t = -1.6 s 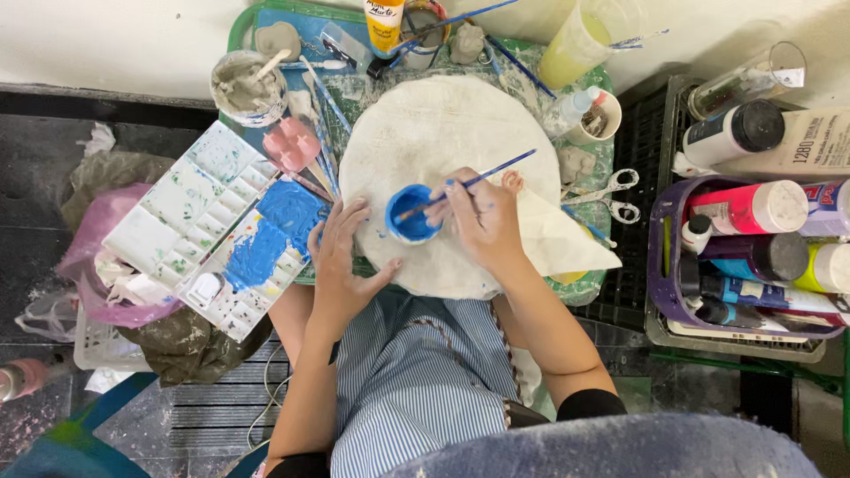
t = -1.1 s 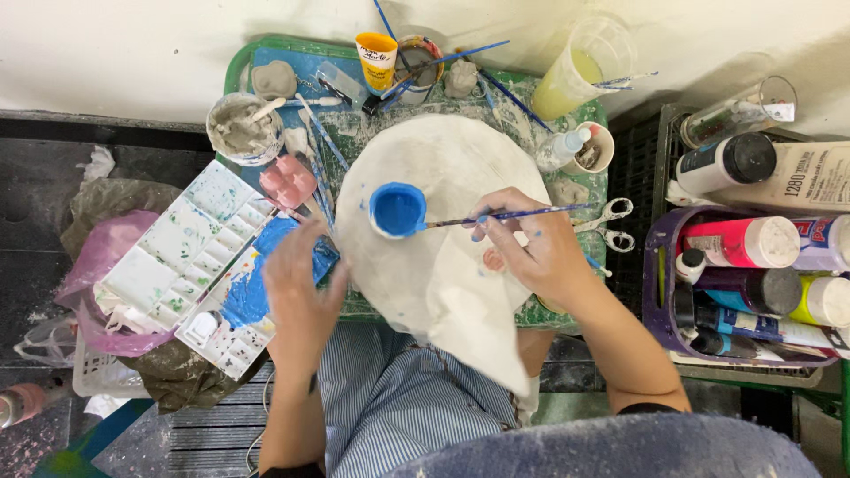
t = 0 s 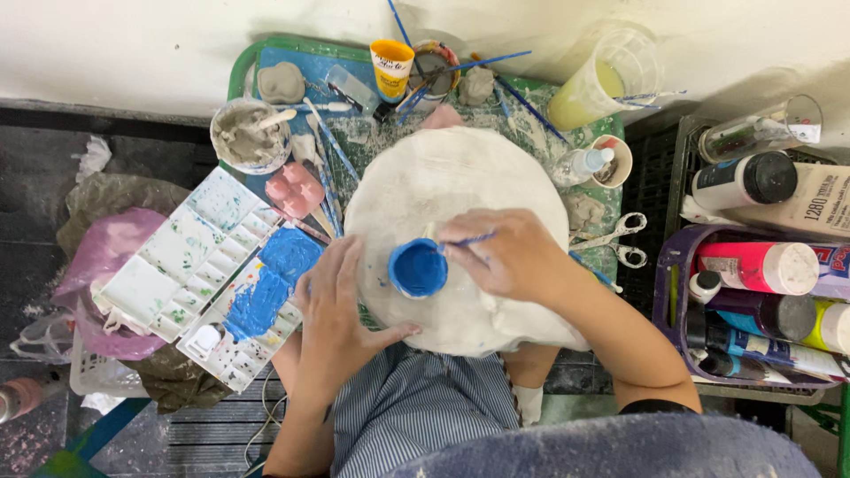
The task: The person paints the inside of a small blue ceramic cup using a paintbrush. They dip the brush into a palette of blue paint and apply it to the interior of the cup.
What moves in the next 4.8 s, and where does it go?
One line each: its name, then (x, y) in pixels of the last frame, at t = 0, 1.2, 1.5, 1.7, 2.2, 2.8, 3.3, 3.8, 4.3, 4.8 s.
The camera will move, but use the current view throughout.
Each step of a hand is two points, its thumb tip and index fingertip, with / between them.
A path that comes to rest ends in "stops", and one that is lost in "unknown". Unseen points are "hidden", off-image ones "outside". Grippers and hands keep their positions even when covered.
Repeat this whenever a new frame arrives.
blue-handled paintbrush: (462, 243) (519, 308) (505, 307) (512, 317) (525, 304) (515, 357) (507, 300) (533, 300) (502, 290) (533, 287)
right hand: (446, 255)/(445, 239) (502, 303)/(494, 295) (487, 299)/(479, 290) (494, 311)/(485, 302) (507, 295)/(496, 289) (497, 338)/(487, 332) (489, 290)/(476, 288) (518, 289)/(506, 287) (483, 280)/(472, 281) (517, 282)/(498, 285)

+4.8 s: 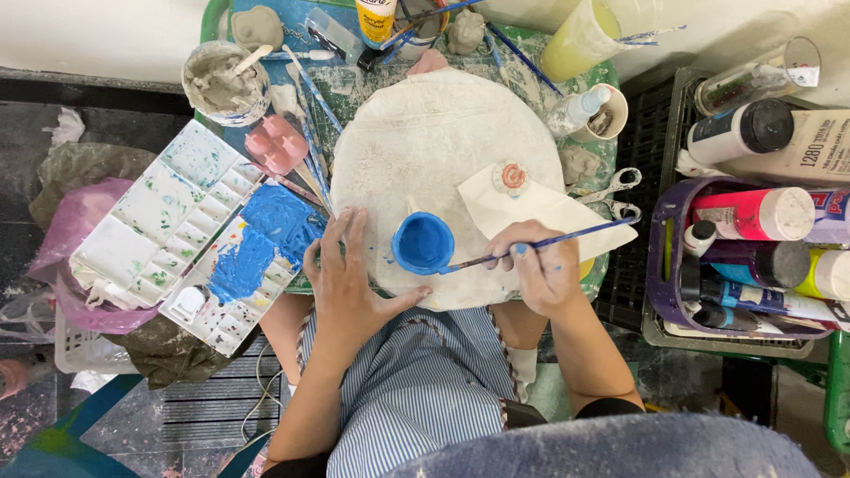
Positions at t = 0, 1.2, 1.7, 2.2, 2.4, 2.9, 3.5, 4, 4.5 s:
blue-handled paintbrush: (538, 244) (560, 278) (563, 268) (526, 276) (522, 277) (550, 292) (545, 307) (535, 298) (554, 301)
small blue and white ceramic cup: (422, 243) (421, 232) (446, 255) (467, 252) (465, 251) (468, 256) (470, 261) stops
left hand: (428, 295)/(359, 214) (424, 267)/(403, 175) (412, 296)/(384, 234) (427, 274)/(422, 259) (424, 269)/(425, 255) (419, 270)/(434, 257) (415, 276)/(435, 262) stops
right hand: (522, 239)/(503, 244) (558, 274)/(537, 269) (551, 259)/(539, 253) (504, 272)/(497, 251) (505, 278)/(499, 256) (521, 287)/(515, 279) (517, 294)/(507, 288) (522, 286)/(511, 276) (528, 282)/(516, 275)

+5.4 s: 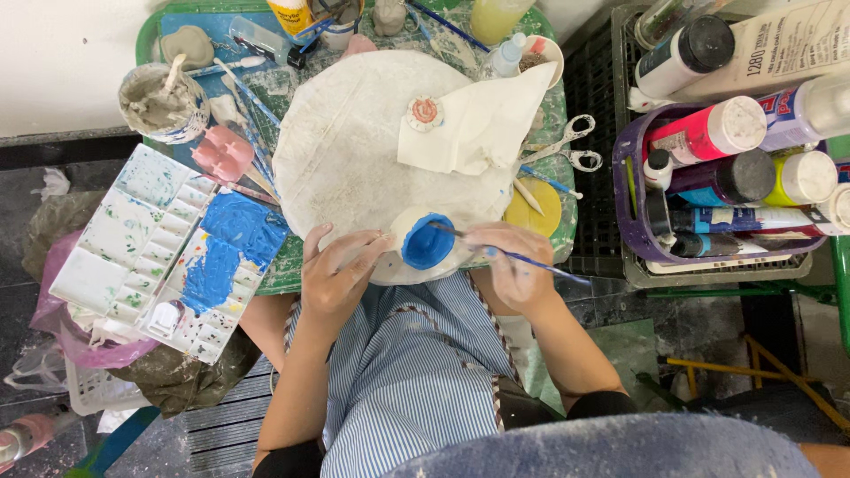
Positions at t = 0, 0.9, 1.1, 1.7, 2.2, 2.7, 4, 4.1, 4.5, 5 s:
blue-handled paintbrush: (511, 255) (502, 260) (508, 266) (506, 257) (467, 247) (498, 231) (489, 220) (481, 239) (502, 225) (510, 226)
small blue and white ceramic cup: (424, 239) (425, 242) (429, 240) (424, 241) (409, 243) (384, 226) (373, 215) stops
left hand: (372, 255)/(385, 240) (376, 255)/(385, 242) (378, 254)/(390, 244) (377, 258)/(388, 249) (364, 256)/(364, 249) (344, 233)/(331, 223) (337, 225)/(329, 212) (337, 226)/(330, 213) stops
right hand: (487, 244)/(470, 240) (483, 253)/(467, 251) (488, 252)/(475, 243) (496, 239)/(474, 250) (483, 229)/(459, 240) (506, 217)/(490, 216) (471, 208)/(474, 205) (451, 226)/(457, 220) (484, 211)/(488, 207) (487, 209)/(491, 205)

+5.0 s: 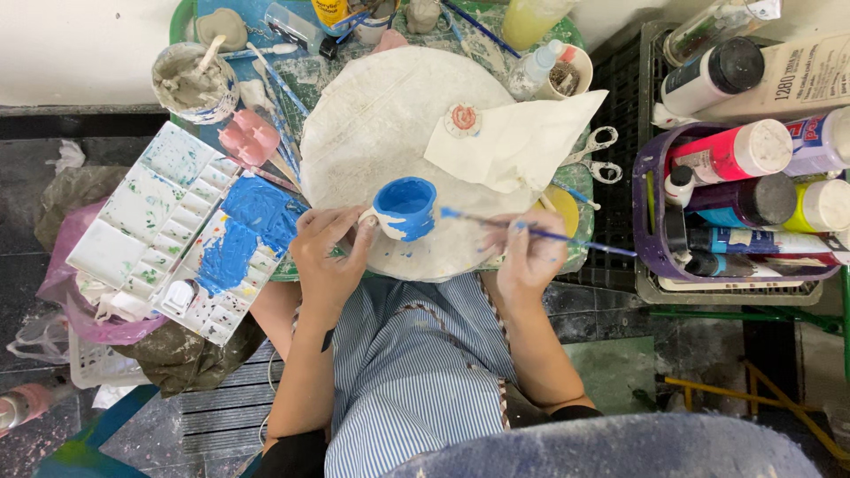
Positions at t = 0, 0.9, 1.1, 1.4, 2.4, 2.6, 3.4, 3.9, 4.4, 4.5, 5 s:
blue-handled paintbrush: (537, 232) (543, 239) (533, 256) (553, 236) (547, 248) (523, 261) (557, 248) (547, 257) (544, 260) (529, 250) (535, 223)
small blue and white ceramic cup: (404, 208) (417, 204) (418, 204) (422, 204) (431, 203) (432, 203) (433, 203) (430, 202) (427, 202) (428, 203) (419, 203)
left hand: (370, 221)/(362, 208) (387, 226)/(377, 221) (389, 225)/(379, 223) (395, 226)/(384, 225) (409, 228)/(395, 224) (409, 228)/(395, 222) (407, 223)/(397, 220) (404, 221)/(395, 219) (399, 220)/(389, 217) (399, 221)/(389, 217) (386, 220)/(378, 216)
right hand: (516, 214)/(520, 209) (517, 221)/(522, 214) (499, 234)/(502, 230) (527, 222)/(530, 217) (524, 232)/(531, 223) (492, 245)/(493, 237) (530, 232)/(529, 227) (520, 240)/(518, 233) (513, 243)/(514, 237) (501, 236)/(502, 230) (509, 211)/(509, 206)

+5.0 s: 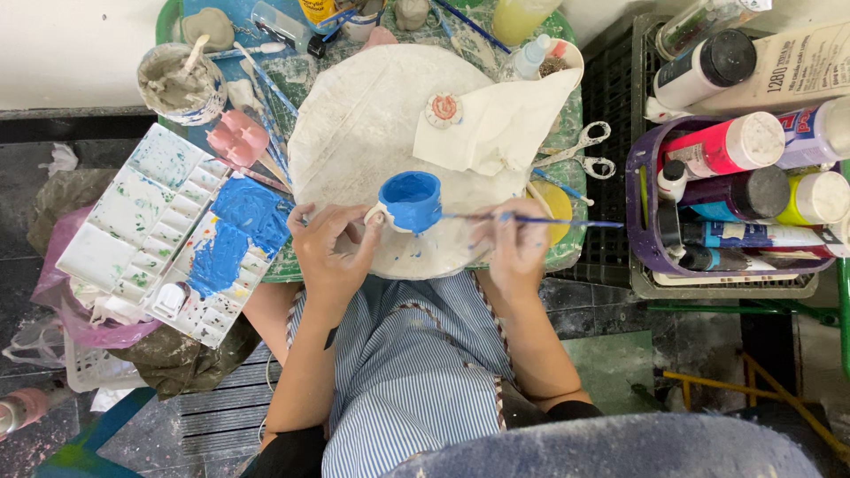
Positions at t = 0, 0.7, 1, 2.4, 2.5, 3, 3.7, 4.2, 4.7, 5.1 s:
blue-handled paintbrush: (526, 219) (488, 258) (522, 244) (542, 242) (528, 237) (543, 210) (488, 258) (495, 228) (521, 237) (527, 225)
small blue and white ceramic cup: (409, 202) (407, 204) (408, 203) (420, 206) (424, 208) (427, 215) (425, 220) (428, 222) (431, 223) (436, 225)
left hand: (376, 220)/(368, 216) (375, 220)/(366, 216) (375, 219)/(368, 217) (391, 229)/(381, 223) (389, 231)/(383, 220) (389, 229)/(387, 215) (388, 232)/(386, 218) (391, 235)/(391, 221) (397, 237)/(400, 225) (403, 240)/(409, 225)
right hand: (500, 207)/(500, 202) (481, 246)/(482, 244) (504, 228)/(494, 234) (518, 220)/(514, 211) (505, 221)/(500, 212) (507, 204)/(497, 201) (449, 242)/(443, 228) (467, 223)/(464, 213) (477, 224)/(475, 214) (489, 215)/(481, 213)

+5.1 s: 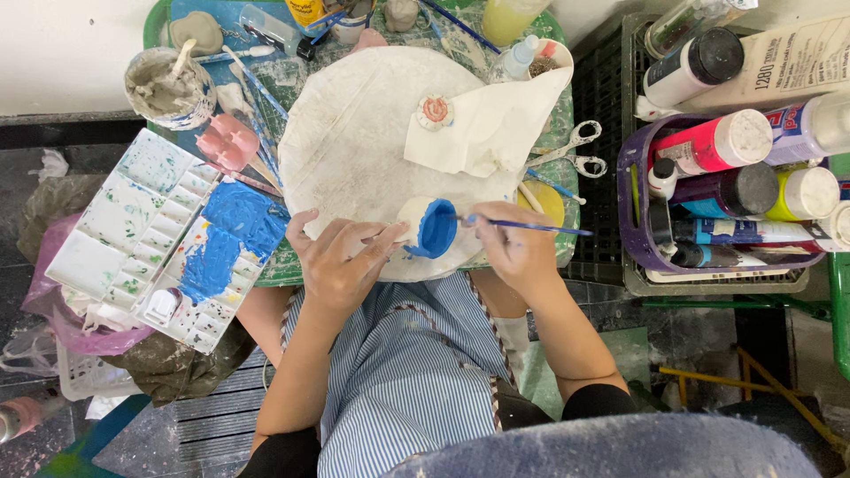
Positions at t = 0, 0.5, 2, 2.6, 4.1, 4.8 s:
blue-handled paintbrush: (521, 226) (513, 206) (490, 247) (445, 264) (405, 234) (572, 269)
small blue and white ceramic cup: (430, 227) (417, 223) (392, 189) (400, 197) (459, 184) (459, 184)
left hand: (397, 243)/(403, 228) (376, 234)/(371, 221) (343, 214)/(339, 209) (344, 260)/(323, 245) (175, 320)/(140, 308) (395, 272)/(388, 253)
right hand: (482, 216)/(474, 215) (508, 199)/(494, 211) (462, 224)/(460, 218) (417, 242)/(417, 226) (387, 228)/(387, 226) (552, 259)/(566, 255)

